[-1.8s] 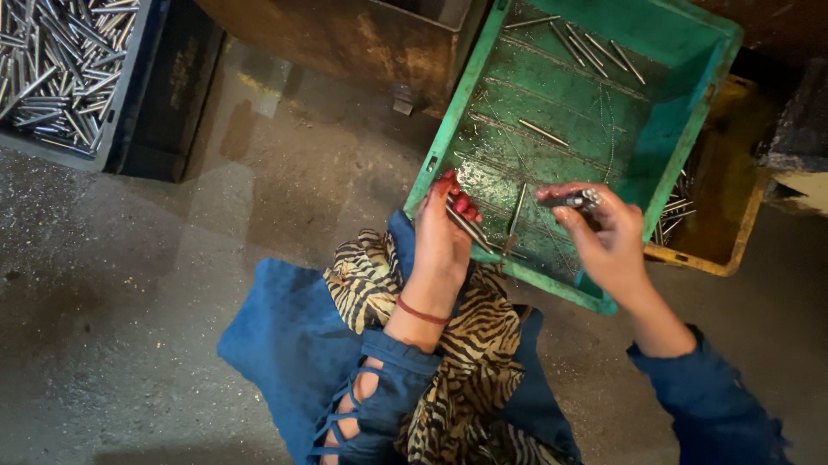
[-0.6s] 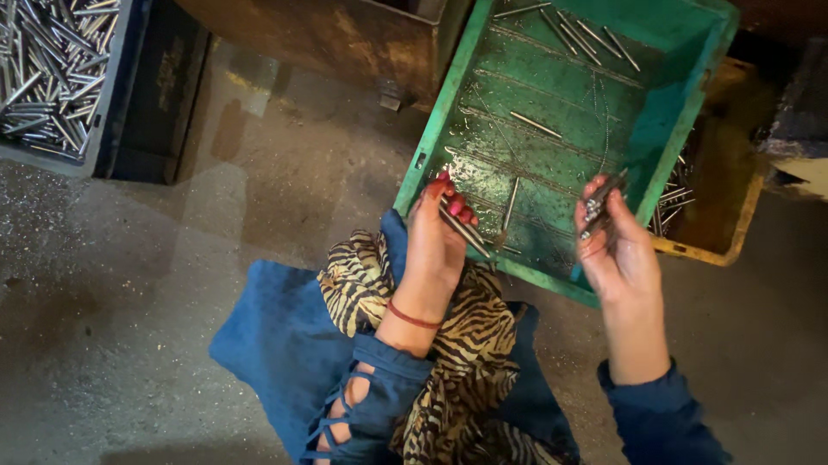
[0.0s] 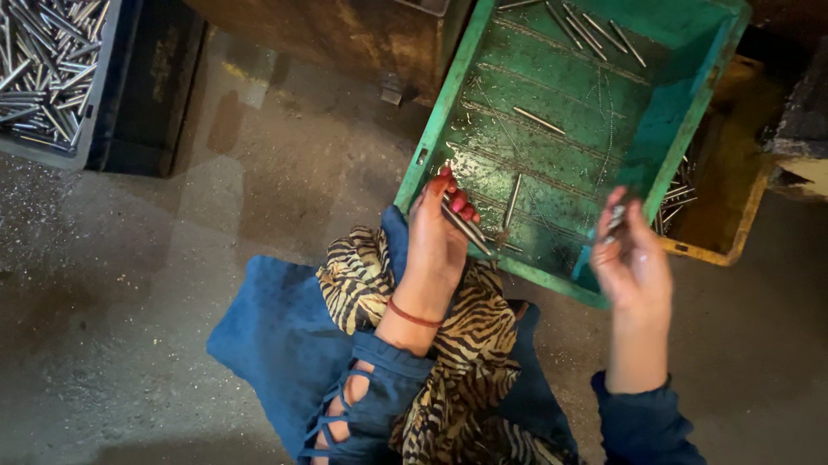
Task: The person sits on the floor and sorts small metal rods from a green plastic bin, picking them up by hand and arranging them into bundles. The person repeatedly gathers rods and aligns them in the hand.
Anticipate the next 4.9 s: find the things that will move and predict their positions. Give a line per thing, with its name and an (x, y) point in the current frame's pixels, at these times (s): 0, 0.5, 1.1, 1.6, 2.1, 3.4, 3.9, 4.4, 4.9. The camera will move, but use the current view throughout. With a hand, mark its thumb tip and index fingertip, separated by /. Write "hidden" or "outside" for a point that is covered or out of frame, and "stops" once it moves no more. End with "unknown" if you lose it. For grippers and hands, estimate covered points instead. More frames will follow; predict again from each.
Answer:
bundle of long metal rods: (466, 229) (465, 223) (442, 212) (453, 209) (456, 213) (444, 204) (440, 203) (445, 207) (445, 211)
small bundle of metal rods: hidden hidden hidden hidden (570, 86) (572, 171) (576, 199) (568, 185) (596, 176)
left hand: (444, 177)/(451, 181) (434, 174)/(442, 178) (391, 171)/(407, 186) (407, 167)/(421, 179) (414, 168)/(427, 180) (407, 165)/(421, 179) (395, 168)/(418, 182) (402, 168)/(419, 182) (401, 172)/(419, 185)
right hand: (640, 207)/(631, 193) (575, 176)/(572, 181) (515, 194)/(517, 192) (469, 192)/(487, 186) (545, 93)/(559, 95) (549, 186)/(546, 166) (550, 202)/(549, 183) (579, 168)/(567, 165) (624, 155)/(612, 149)

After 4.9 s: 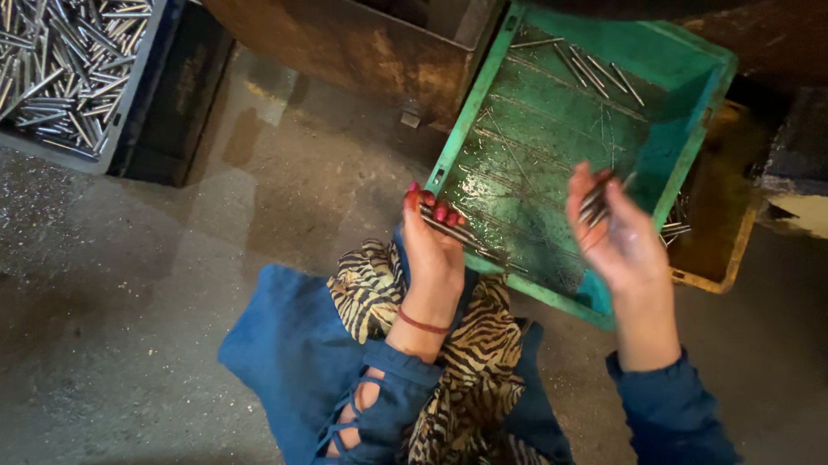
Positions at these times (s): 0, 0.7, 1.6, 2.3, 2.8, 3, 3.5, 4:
bunch of short steel rods: (594, 72) (592, 75) hidden (586, 85) (565, 142) (556, 191) (557, 219) (553, 221)
right hand: (623, 184)/(613, 178) (588, 68)/(607, 57) (562, 73)/(579, 77) (574, 59)/(578, 56) (538, 125)/(539, 116) (536, 176)/(532, 168) (535, 210)/(531, 197) (530, 211)/(527, 199)

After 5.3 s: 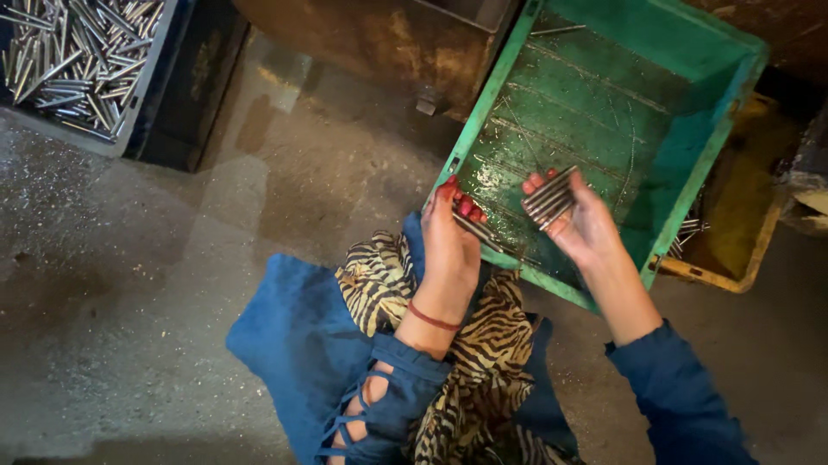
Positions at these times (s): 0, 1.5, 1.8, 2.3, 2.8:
bundle of long metal rods: (476, 231) (477, 230) (477, 231) (475, 216) (473, 203)
single thin metal rod: (558, 30) (558, 30) (558, 30) (566, 57) (573, 84)
right hand: (577, 174)/(550, 173) (772, 188)/(744, 164) (567, 87)/(565, 71) (578, 56)/(579, 57) (584, 74)/(580, 73)

